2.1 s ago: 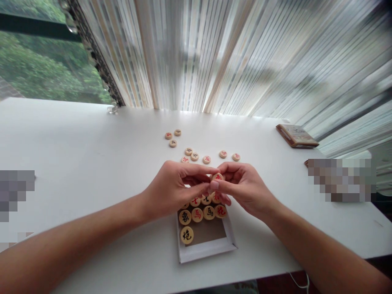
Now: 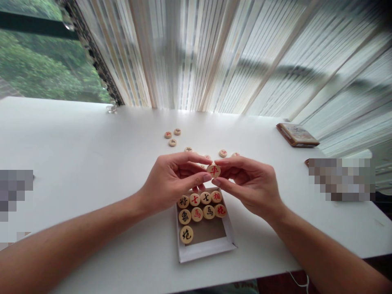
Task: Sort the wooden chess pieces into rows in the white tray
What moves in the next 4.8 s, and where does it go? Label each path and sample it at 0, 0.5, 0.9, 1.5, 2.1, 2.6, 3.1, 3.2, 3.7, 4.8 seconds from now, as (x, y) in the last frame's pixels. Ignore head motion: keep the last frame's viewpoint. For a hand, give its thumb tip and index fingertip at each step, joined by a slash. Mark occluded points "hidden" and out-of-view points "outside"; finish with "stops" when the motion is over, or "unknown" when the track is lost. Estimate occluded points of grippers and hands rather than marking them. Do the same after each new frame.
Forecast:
round wooden chess piece with red 車: (214, 171) (215, 171) (214, 175) (215, 179) (216, 183) (215, 181) (213, 182) (213, 185) (209, 211) (201, 232)
left hand: (217, 180)/(213, 166) (219, 184)/(216, 173) (218, 188)/(220, 172) (217, 190)/(219, 174) (218, 192)/(222, 179) (218, 191)/(219, 178) (209, 184)/(213, 186) (208, 185)/(213, 189) (184, 163)/(196, 163) (184, 164)/(196, 166)
right hand: (212, 183)/(215, 165) (213, 177)/(213, 178) (209, 186)/(215, 186) (218, 180)/(218, 186) (211, 193)/(218, 189) (211, 193)/(215, 186) (208, 194)/(208, 182) (208, 194)/(208, 185) (212, 216)/(208, 208) (203, 236)/(202, 240)

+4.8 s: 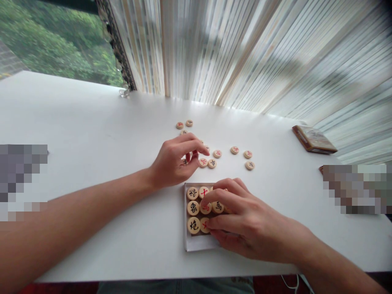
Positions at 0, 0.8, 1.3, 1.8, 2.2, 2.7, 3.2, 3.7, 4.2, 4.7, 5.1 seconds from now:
round wooden chess piece with red 車: (217, 154) (217, 154) (217, 154) (217, 154) (217, 154) (217, 154) (216, 152) (226, 157) (224, 159) (223, 163) (223, 165)
left hand: (196, 155)/(209, 158) (196, 155)/(209, 158) (196, 155)/(208, 158) (195, 155)/(208, 158) (190, 145)/(201, 147) (179, 130)/(184, 127) (182, 132)/(187, 132) (181, 133)/(187, 132) (207, 148)/(208, 146) (226, 167)/(226, 166) (227, 168)/(225, 169)
right hand: (210, 228)/(208, 232) (207, 227)/(206, 229) (207, 228)/(206, 228) (213, 223)/(214, 230) (236, 162)/(234, 168) (244, 145)/(241, 144) (218, 156)/(211, 149) (224, 159)/(220, 157) (223, 162)/(223, 155) (224, 169)/(223, 159) (222, 170)/(226, 163)

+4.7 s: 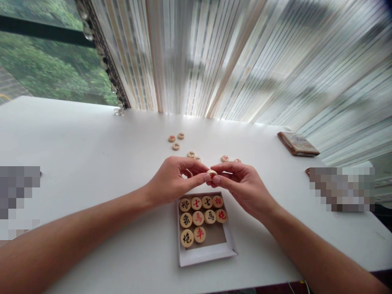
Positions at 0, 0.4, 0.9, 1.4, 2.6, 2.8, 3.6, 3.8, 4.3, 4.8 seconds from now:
round wooden chess piece with red 車: (211, 174) (212, 175) (213, 174) (215, 172) (214, 179) (214, 177) (217, 181) (217, 180) (214, 174) (216, 174)
left hand: (215, 178)/(216, 176) (216, 179)/(215, 179) (215, 177)/(218, 176) (218, 176)/(218, 169) (217, 187)/(220, 180) (216, 184)/(218, 172) (215, 189)/(221, 179) (215, 189)/(220, 178) (215, 182)/(215, 169) (215, 184)/(217, 169)
right hand: (213, 179)/(212, 170) (211, 181)/(214, 174) (216, 176)/(214, 169) (220, 170)/(215, 166) (212, 180)/(213, 179) (215, 177)/(212, 174) (211, 189)/(211, 183) (211, 187)/(210, 182) (215, 185)/(214, 169) (215, 183)/(213, 170)

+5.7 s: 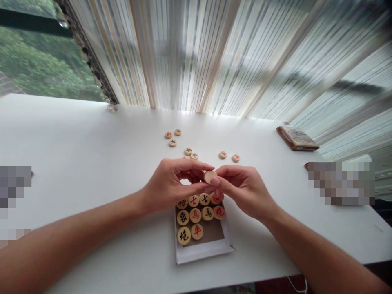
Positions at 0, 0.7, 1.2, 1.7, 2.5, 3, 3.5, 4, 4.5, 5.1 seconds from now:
round wooden chess piece with red 車: (210, 177) (211, 184) (212, 184) (213, 186) (214, 180) (214, 182) (214, 194) (207, 219) (202, 237) (200, 234)
left hand: (213, 189)/(216, 171) (215, 193)/(218, 180) (215, 192)/(217, 179) (215, 194)/(218, 182) (215, 192)/(214, 181) (207, 185)/(213, 184) (208, 193)/(215, 194) (189, 174)/(204, 175) (190, 177)/(205, 179) (190, 178)/(206, 179)
right hand: (206, 187)/(210, 188) (210, 181)/(214, 194) (208, 186)/(213, 193) (207, 188)/(215, 197) (211, 187)/(213, 189) (210, 192)/(208, 181) (212, 198)/(212, 195) (208, 224)/(209, 217) (202, 241)/(207, 240) (199, 238)/(203, 239)

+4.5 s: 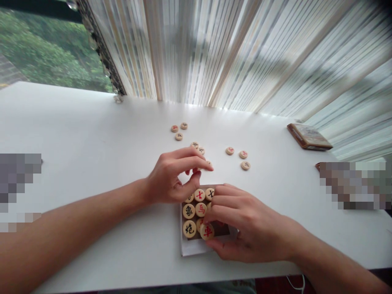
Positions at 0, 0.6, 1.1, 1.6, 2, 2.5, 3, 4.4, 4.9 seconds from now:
left hand: (196, 171)/(213, 173) (197, 173)/(214, 174) (197, 172)/(213, 174) (193, 161)/(207, 161) (169, 127)/(176, 124) (174, 134)/(178, 136) (179, 142)/(182, 145) (170, 131)/(173, 129) (169, 132)/(173, 130)
right hand: (208, 235)/(212, 234) (204, 232)/(208, 233) (202, 231)/(209, 233) (222, 190)/(232, 199) (268, 131)/(261, 142) (232, 151)/(233, 161) (225, 158)/(230, 169) (225, 161)/(230, 172) (224, 162)/(229, 173)

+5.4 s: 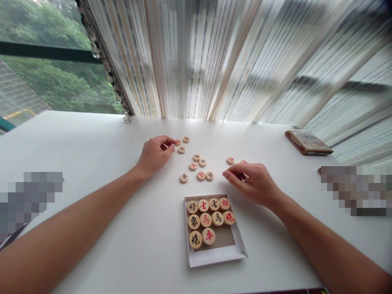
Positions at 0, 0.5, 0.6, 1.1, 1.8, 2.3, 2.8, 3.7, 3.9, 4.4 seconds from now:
round wooden chess piece with black 車: (186, 140) (186, 140) (186, 140) (186, 140) (202, 156) (221, 175) (222, 175) (225, 176) (225, 175) (227, 178)
left hand: (173, 146)/(177, 145) (175, 143)/(179, 142) (177, 141)/(179, 139) (185, 135)/(185, 133) (197, 139)/(197, 137) (229, 177)/(222, 171) (227, 178)/(224, 174) (231, 179)/(230, 172) (228, 178)/(226, 167) (231, 187)/(232, 172)
right hand: (225, 173)/(230, 183) (225, 171)/(230, 181) (226, 170)/(230, 180) (227, 170)/(230, 179) (226, 170)/(232, 180) (221, 175)/(220, 182) (222, 180)/(222, 180) (230, 175)/(225, 177) (230, 176)/(223, 172) (225, 184)/(222, 177)

